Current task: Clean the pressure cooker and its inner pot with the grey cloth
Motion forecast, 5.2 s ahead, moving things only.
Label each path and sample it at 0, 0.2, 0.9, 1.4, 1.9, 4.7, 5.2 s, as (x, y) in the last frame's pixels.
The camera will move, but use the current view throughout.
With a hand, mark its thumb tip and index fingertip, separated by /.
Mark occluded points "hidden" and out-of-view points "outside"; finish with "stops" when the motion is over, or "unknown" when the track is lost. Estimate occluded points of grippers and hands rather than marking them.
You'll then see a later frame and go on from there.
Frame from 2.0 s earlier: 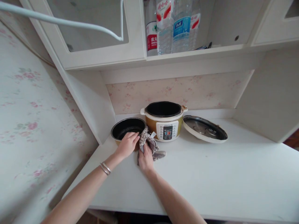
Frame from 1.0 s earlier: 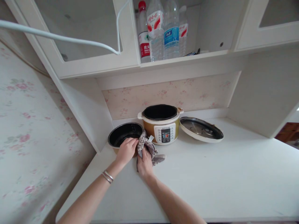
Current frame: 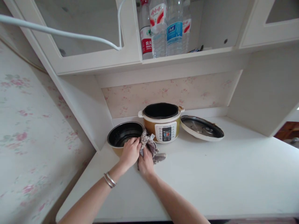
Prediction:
grey patterned cloth: (150, 147) (150, 147) (150, 147) (149, 146) (149, 147) (163, 171) (170, 165)
left hand: (140, 143)/(142, 138) (132, 144)/(134, 137) (131, 145)/(132, 145) (118, 147)/(121, 142) (130, 145)/(130, 146) (149, 151)/(156, 154) (160, 155)/(161, 154)

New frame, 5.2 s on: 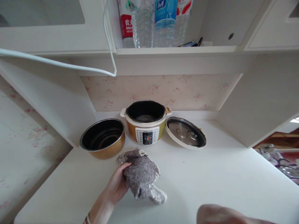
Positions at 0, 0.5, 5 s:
grey patterned cloth: (141, 175) (135, 163) (150, 106)
left hand: (133, 164)/(136, 161) (123, 154)/(126, 149) (144, 108)/(147, 112)

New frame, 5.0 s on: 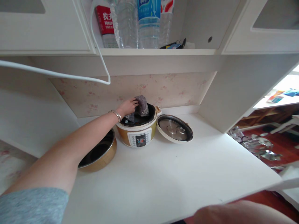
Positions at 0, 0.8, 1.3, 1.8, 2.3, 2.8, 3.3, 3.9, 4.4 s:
grey patterned cloth: (139, 108) (146, 109) (150, 109) (153, 108) (133, 116) (141, 108) (150, 112) (167, 120) (183, 177)

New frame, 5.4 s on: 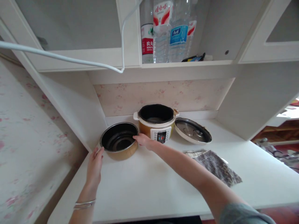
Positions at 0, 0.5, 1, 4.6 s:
gold and black inner pot: (120, 141) (114, 138) (141, 99) (156, 114)
pressure cooker lid: (192, 131) (192, 131) (192, 131) (207, 124)
right hand: (133, 138)/(134, 139) (134, 134)/(134, 134) (164, 99)/(161, 101) (217, 114)/(214, 119)

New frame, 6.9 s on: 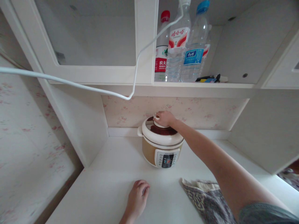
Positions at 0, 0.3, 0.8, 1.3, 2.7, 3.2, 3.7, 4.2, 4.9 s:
grey patterned cloth: (208, 202) (208, 202) (208, 202) (208, 202) (198, 202) (148, 111) (142, 131) (190, 140) (189, 133)
left hand: (148, 187)/(151, 188) (148, 185)/(151, 187) (149, 186)/(151, 187) (148, 186)/(151, 188) (191, 207)/(192, 200) (145, 107)/(142, 101) (151, 123)/(150, 123) (193, 127)/(186, 131) (179, 130)/(182, 127)

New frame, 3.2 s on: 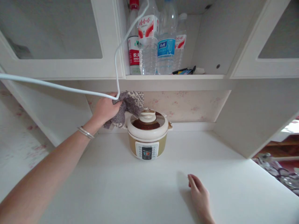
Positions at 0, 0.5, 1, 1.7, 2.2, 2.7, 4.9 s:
grey patterned cloth: (125, 106) (123, 126) (168, 132) (167, 126) (157, 131) (161, 122) (149, 126)
left hand: (122, 102)/(120, 96) (133, 118)/(133, 118) (171, 120)/(166, 124) (157, 123)/(162, 120) (125, 123)/(127, 122) stops
right hand: (189, 176)/(187, 178) (189, 177)/(187, 178) (187, 178)/(186, 179) (159, 121)/(159, 118) (139, 132)/(137, 125) (155, 105)/(155, 105) (132, 130)/(130, 124)

